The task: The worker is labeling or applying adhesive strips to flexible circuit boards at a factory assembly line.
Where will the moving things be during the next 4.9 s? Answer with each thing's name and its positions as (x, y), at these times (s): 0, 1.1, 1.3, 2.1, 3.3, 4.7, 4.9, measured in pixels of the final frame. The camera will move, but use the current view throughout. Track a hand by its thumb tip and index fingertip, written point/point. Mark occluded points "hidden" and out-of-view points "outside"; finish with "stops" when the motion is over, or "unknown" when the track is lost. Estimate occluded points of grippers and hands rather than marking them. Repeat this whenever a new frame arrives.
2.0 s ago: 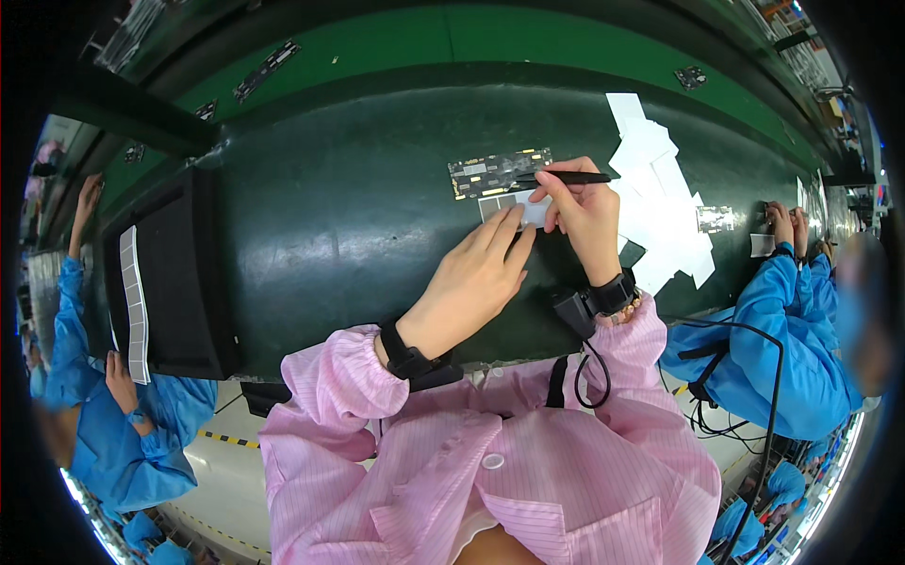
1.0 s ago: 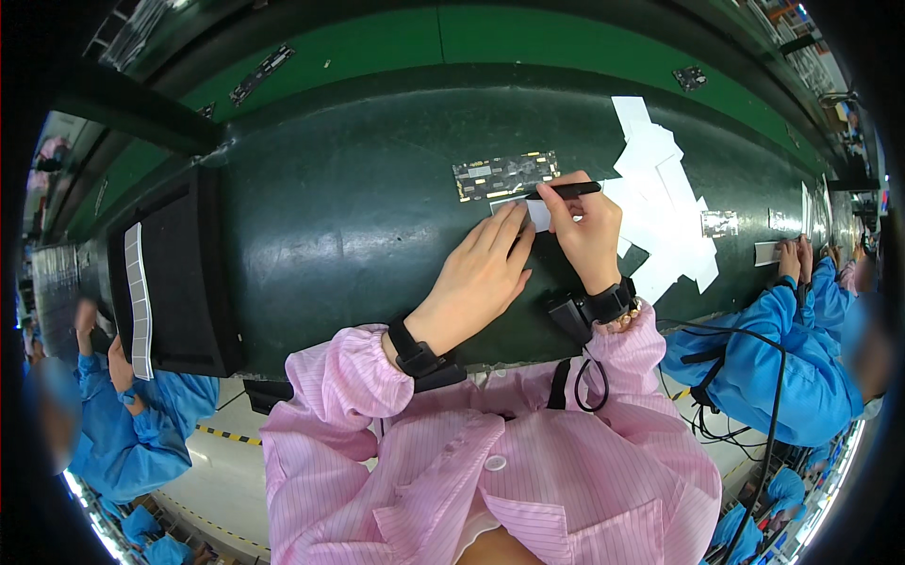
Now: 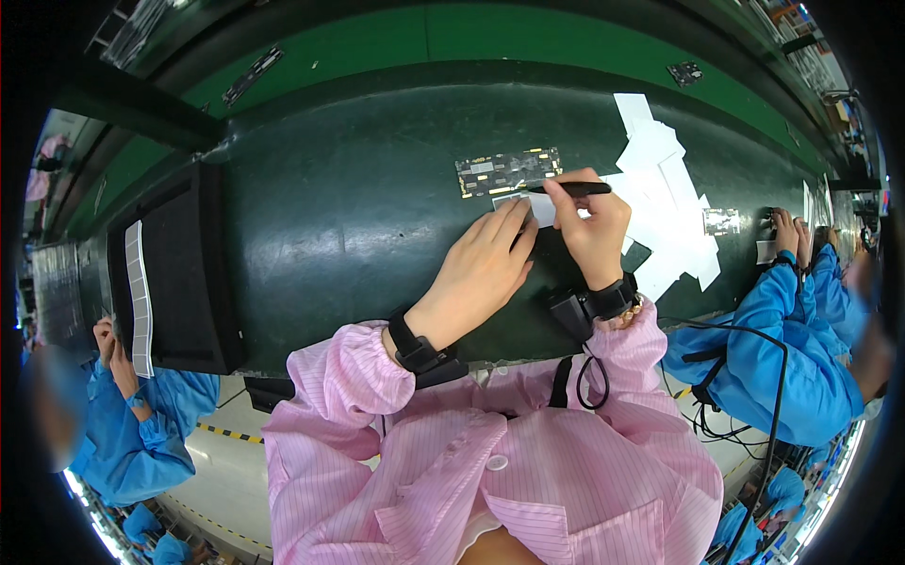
black tweezers: (566, 188) (590, 141) (587, 140) (580, 141) (553, 184) (584, 173) (583, 173)
left hand: (524, 265)/(534, 222) (506, 241)/(512, 192) unknown
right hand: (548, 185)/(556, 186) (569, 135)/(573, 140) (566, 136)/(570, 141) (558, 139)/(564, 142) (535, 186)/(544, 181) (566, 169)/(570, 170) (566, 168)/(571, 170)

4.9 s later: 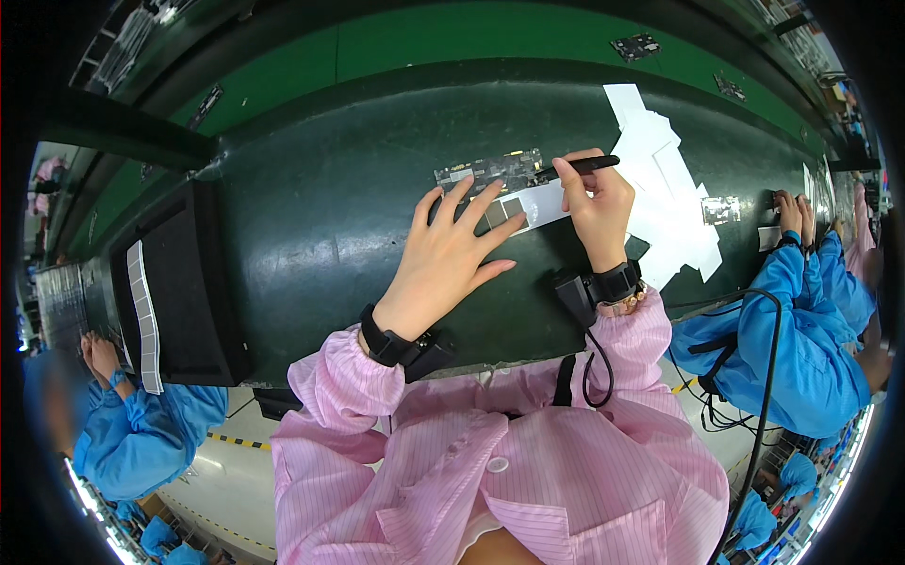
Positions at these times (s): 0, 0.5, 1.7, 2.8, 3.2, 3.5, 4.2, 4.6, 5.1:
black tweezers: (574, 168) (568, 169) (602, 161) (605, 155) (587, 146) (579, 151) (671, 123) (734, 93) (672, 35)
black circuit board: (488, 175) (488, 175) (341, 40) (293, 63) stops
left hand: (506, 263)/(520, 219) (506, 264)/(518, 220) (357, 56)/(326, 37) (463, 200)/(458, 153) (470, 226)/(464, 174) (482, 242)/(468, 175) (483, 238)/(483, 181) (489, 242)/(490, 188) unknown
right hand: (556, 165)/(561, 166) (553, 166)/(558, 166) (588, 152)/(593, 154) (589, 146)/(592, 149) (569, 144)/(572, 146) (563, 145)/(569, 145) (678, 119)/(676, 95) (722, 88)/(727, 86) (659, 36)/(669, 33)

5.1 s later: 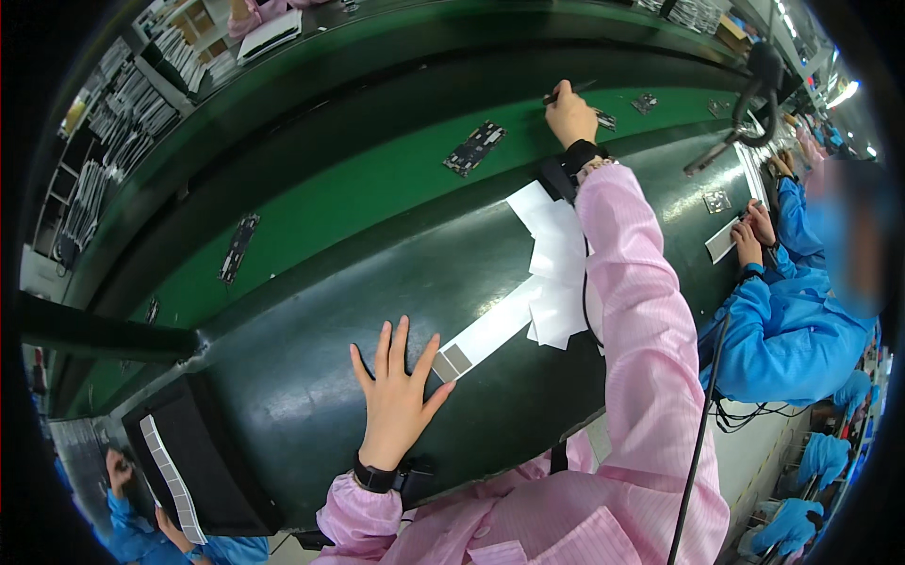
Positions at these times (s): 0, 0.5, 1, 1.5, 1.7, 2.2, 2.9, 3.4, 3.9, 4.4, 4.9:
black tweezers: (566, 93) (613, 105) (579, 96) (502, 268) (499, 251) (508, 299) (501, 310) (497, 311) (494, 320) (497, 301) (478, 299)
black circuit board: (600, 119) (577, 106) (534, 89) (455, 299) (460, 307) stops
right hand: (554, 101)/(562, 92) (580, 117)/(599, 104) (548, 100)/(577, 92) (479, 308)/(490, 278) (485, 311)/(482, 285) (497, 302)/(476, 280) (484, 320)/(489, 311) (480, 319)/(486, 312) (478, 324)/(482, 321) (479, 308)/(481, 303) (463, 303)/(467, 302)

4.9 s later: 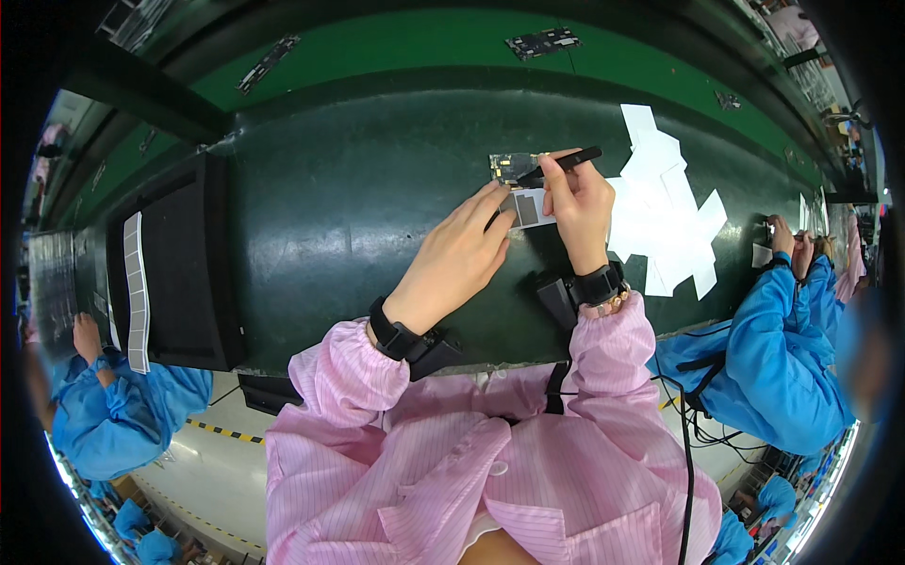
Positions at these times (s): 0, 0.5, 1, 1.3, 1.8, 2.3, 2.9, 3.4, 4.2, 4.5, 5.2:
black tweezers: (557, 165) (553, 163) (544, 166) (565, 175) (560, 181) (555, 182) (575, 147) (552, 135) (545, 136) (537, 142) (622, 135)
black circuit board: (534, 171) (534, 171) (534, 171) (534, 171) (534, 171) (534, 171) (534, 171) (534, 171) (534, 171) (534, 171) (573, 165)
left hand: (502, 243)/(512, 214) (506, 243)/(513, 212) (509, 242)/(516, 208) (510, 241)/(517, 206) (510, 244)/(531, 209) unknown
right hand: (541, 162)/(544, 164) (537, 161)/(542, 162) (531, 166)/(537, 165) (550, 174)/(557, 171) (546, 181)/(552, 178) (541, 183)/(547, 180) (553, 143)/(557, 145) (530, 132)/(535, 136) (524, 134)/(531, 137) (527, 135)/(536, 136) (610, 126)/(612, 133)

